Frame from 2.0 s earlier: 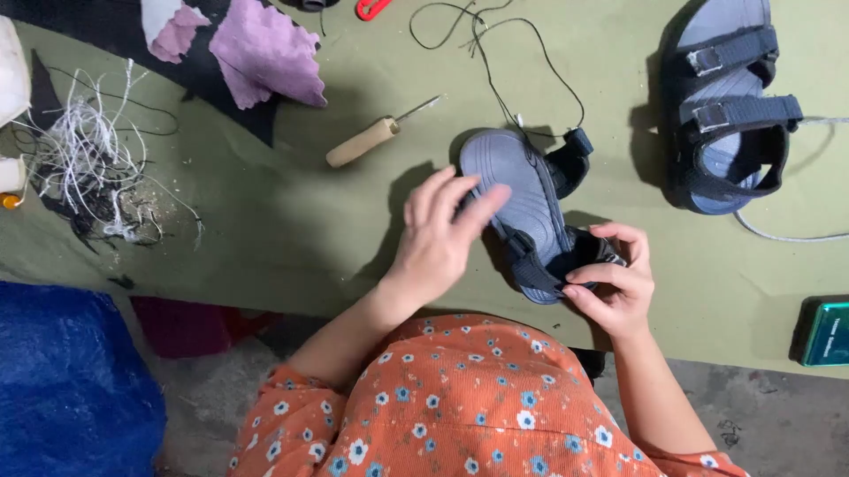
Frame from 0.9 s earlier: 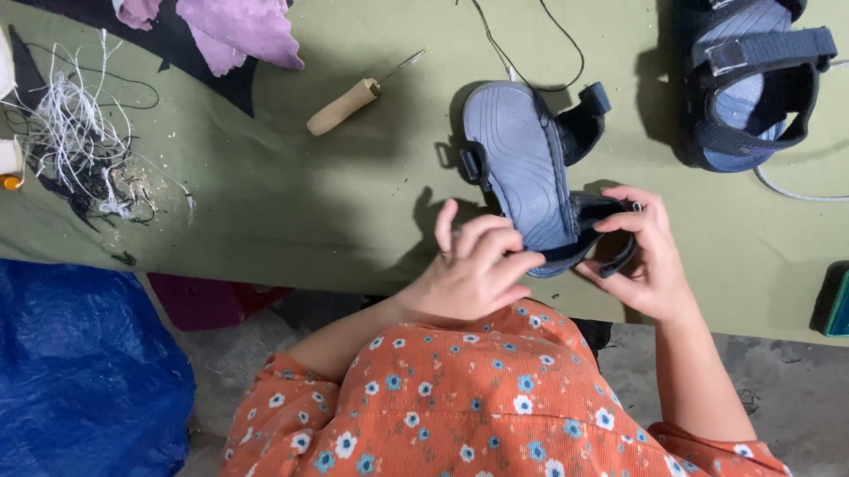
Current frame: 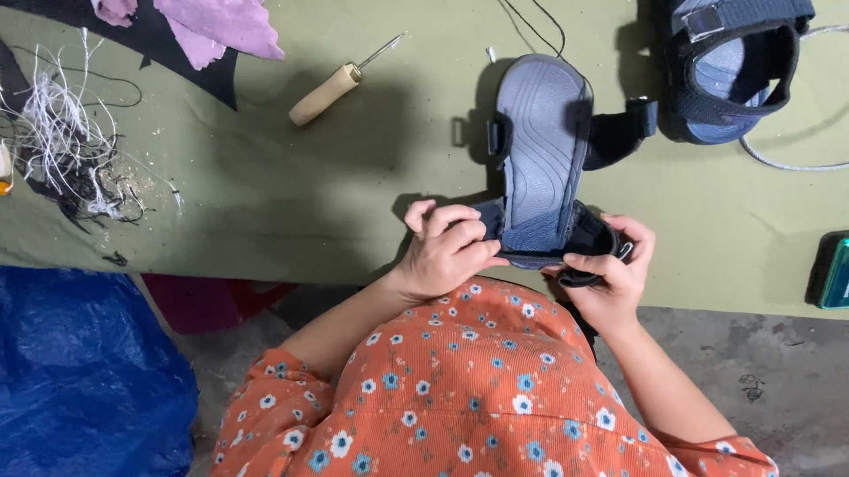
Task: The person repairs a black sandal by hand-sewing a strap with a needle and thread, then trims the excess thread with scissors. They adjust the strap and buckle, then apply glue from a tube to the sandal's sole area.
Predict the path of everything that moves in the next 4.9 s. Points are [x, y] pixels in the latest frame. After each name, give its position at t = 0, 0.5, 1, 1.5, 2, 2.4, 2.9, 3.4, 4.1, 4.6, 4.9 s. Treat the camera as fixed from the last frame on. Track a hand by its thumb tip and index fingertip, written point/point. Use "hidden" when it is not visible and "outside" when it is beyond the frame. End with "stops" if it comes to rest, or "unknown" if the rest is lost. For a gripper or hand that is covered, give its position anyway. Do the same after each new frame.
black sandal with grey footbed: [541, 164] [547, 162] [549, 162] [548, 163] [549, 163] [549, 164] [542, 165] [532, 165] [521, 199] [531, 226] [529, 229]
black sewing thread: [537, 29] [537, 29] [537, 29] [537, 29] [537, 29] [537, 29] [537, 29] [537, 29] [537, 29] [501, 46] [486, 50]
left hand: [506, 257]/[494, 248] [509, 258]/[491, 242] [509, 260]/[489, 241] [508, 262]/[488, 241] [508, 261]/[488, 241] [508, 263]/[488, 242] [505, 256]/[490, 240] [498, 255]/[485, 240] [528, 91]/[512, 106] [510, 156]/[502, 155] [491, 155]/[484, 163]
right hand: [548, 260]/[567, 252] [545, 263]/[567, 253] [545, 264]/[567, 254] [546, 266]/[566, 259] [546, 266]/[566, 260] [547, 264]/[565, 258] [549, 262]/[574, 251] [591, 250]/[609, 251] [668, 219]/[654, 217] [569, 203]/[553, 176] [531, 170]/[544, 149]

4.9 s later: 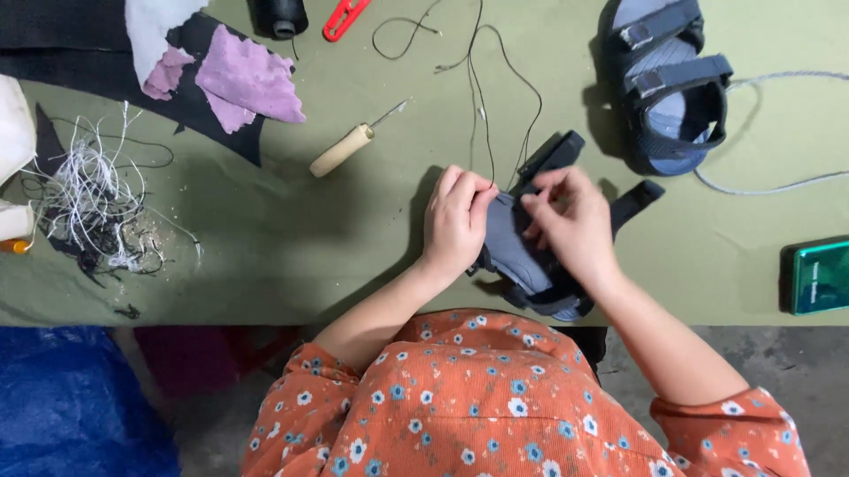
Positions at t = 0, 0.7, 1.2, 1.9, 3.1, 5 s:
black sandal with grey footbed: [527, 257] [549, 205] [540, 199] stops
black sewing thread: [483, 106] [470, 84] [471, 60] [452, 63] [447, 82] [488, 150]
left hand: [492, 188]/[486, 196] [497, 136]/[490, 148] [456, 123]/[464, 127] [448, 123]/[457, 120] [508, 145]/[512, 157] [396, 70]/[393, 76]
right hand: [526, 201]/[534, 184] [540, 120]/[534, 121] [514, 143]/[522, 134] [525, 129]/[528, 131] [541, 123]/[566, 126] [822, 341]/[778, 322]

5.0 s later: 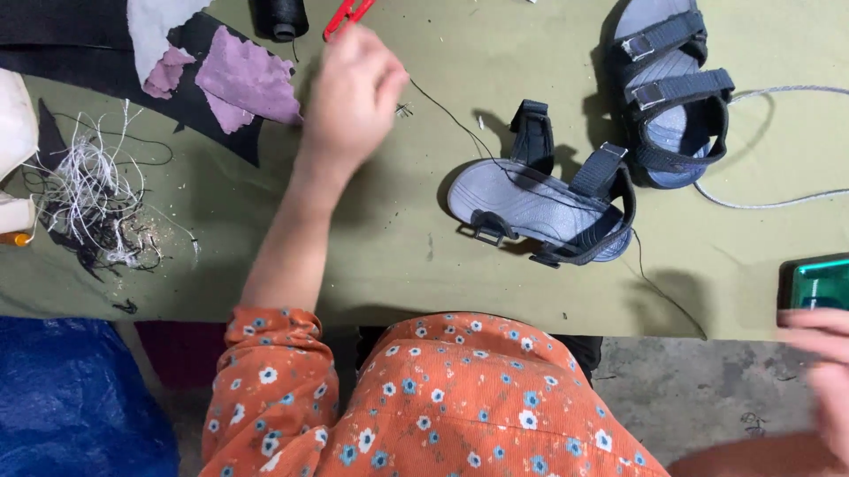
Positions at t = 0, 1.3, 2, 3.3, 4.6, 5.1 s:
black sewing thread: [488, 152] [504, 122] [490, 92] [460, 128] [516, 150] [538, 151]
left hand: [396, 70]/[394, 76] [511, 129]/[510, 137] [505, 126]/[509, 136] [532, 169]/[532, 174] [481, 122]/[497, 130] [519, 154]/[524, 175]
right hand: [824, 357]/[779, 335] [544, 188]/[549, 185] [549, 187]/[561, 199] [612, 154]/[607, 161] [500, 170]/[507, 181] [509, 171]/[522, 195]

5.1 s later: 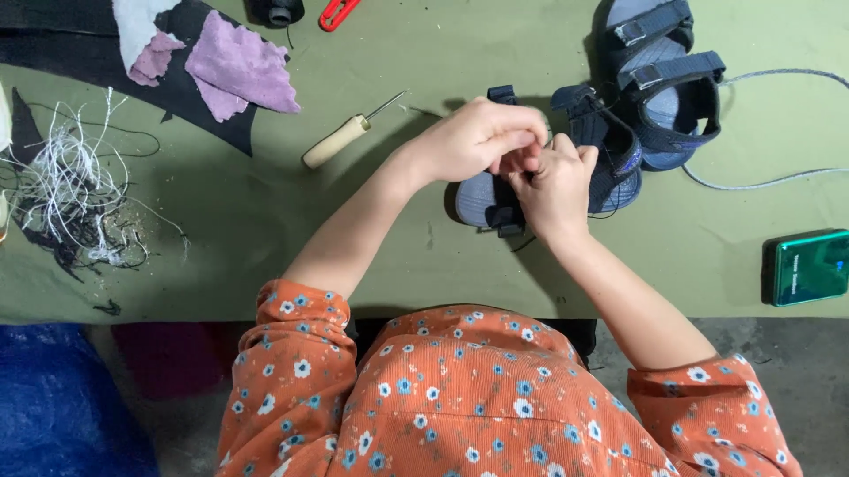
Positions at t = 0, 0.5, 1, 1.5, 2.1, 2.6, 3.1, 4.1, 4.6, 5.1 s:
black sewing thread: [544, 135] [604, 212] [583, 196] [587, 198] [592, 196] [503, 184] [488, 204] stops
left hand: [530, 134]/[535, 156] [777, 169]/[786, 197] [476, 160]/[537, 144] [501, 173]/[493, 162] [503, 166]/[501, 167] [496, 169]/[503, 170] [501, 168]/[502, 168] [499, 169]/[502, 171] [494, 169]/[498, 170] [486, 169]/[496, 173]
right hand: [511, 158]/[524, 182] [516, 164]/[529, 184] [505, 165]/[506, 163] [505, 161]/[507, 160] [515, 190]/[522, 180] [499, 197]/[513, 176] [503, 184]/[509, 175] [502, 192]/[509, 171] [499, 181]/[515, 180] [513, 179]/[521, 181]

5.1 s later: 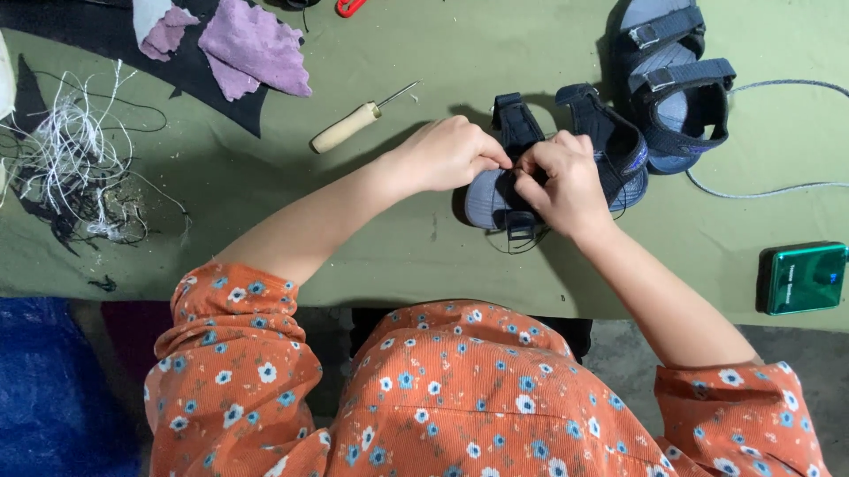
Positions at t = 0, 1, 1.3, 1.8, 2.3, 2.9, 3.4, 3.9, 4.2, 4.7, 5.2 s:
black sandal with grey footbed: [554, 189] [550, 195] [553, 188] [559, 178] [547, 181] [550, 177] [550, 171] [536, 175] stops
black sewing thread: [499, 199] [520, 194] [549, 182] [565, 160] [547, 171] [520, 161] [481, 139] [464, 149] [402, 196] [415, 179] [492, 163]
left hand: [495, 162]/[504, 167] [494, 164]/[504, 173] [489, 157]/[509, 168] [455, 137]/[495, 144] [436, 139]/[481, 146] [433, 63]/[453, 31] [542, 202]/[568, 171] [307, 177]/[325, 176] [216, 231]/[240, 244] [175, 210]/[176, 192] [449, 189]/[440, 193]
right hand: [521, 174]/[528, 177] [538, 189]/[533, 153] [601, 209]/[585, 175] [787, 200]/[780, 214] [735, 210]/[730, 234] [683, 386]/[634, 406] [597, 165]/[580, 161] [567, 153]/[556, 156] [491, 117]/[482, 88] [499, 107]/[504, 116] [545, 130]/[542, 119]

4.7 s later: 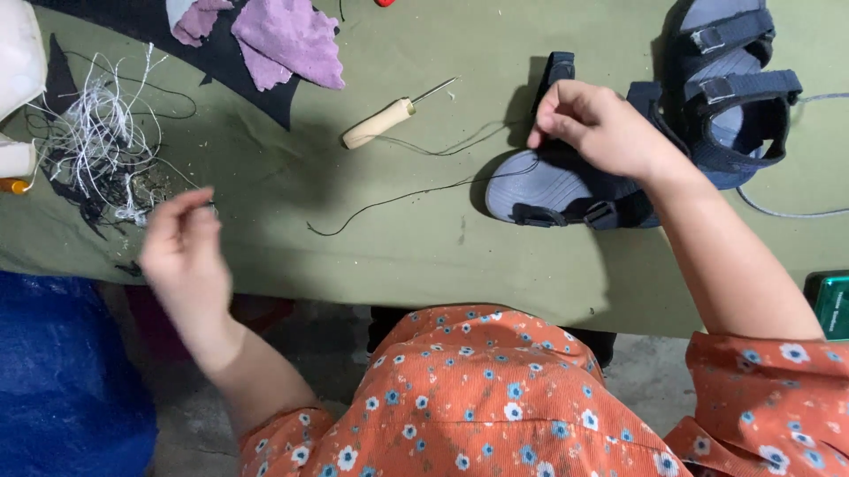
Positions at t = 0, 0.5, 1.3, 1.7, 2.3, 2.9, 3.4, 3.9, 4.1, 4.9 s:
black sewing thread: [444, 186] [525, 172] [528, 157] [529, 161] [529, 155] [523, 164] [480, 202] [485, 207] [485, 207] [524, 177]
red thread snips: [385, 3] [385, 3] [385, 3] [385, 3] [385, 3] [385, 3] [385, 3] outside outside [485, 163]
left hand: [204, 213]/[206, 196] [480, 201]/[470, 203] [569, 261]/[552, 268] [552, 249]/[535, 264] [547, 250]/[530, 263] [517, 252]/[507, 267] [309, 173]/[310, 154] outside outside [511, 176]/[470, 162]
right hand: [541, 118]/[545, 129] [589, 145]/[585, 133] [528, 36]/[538, 66] [541, 23]/[547, 54] [552, 17]/[556, 50] [530, 35]/[538, 59] [631, 54]/[634, 78] [656, 201]/[643, 157] [635, 204]/[637, 164] [554, 81]/[545, 89]

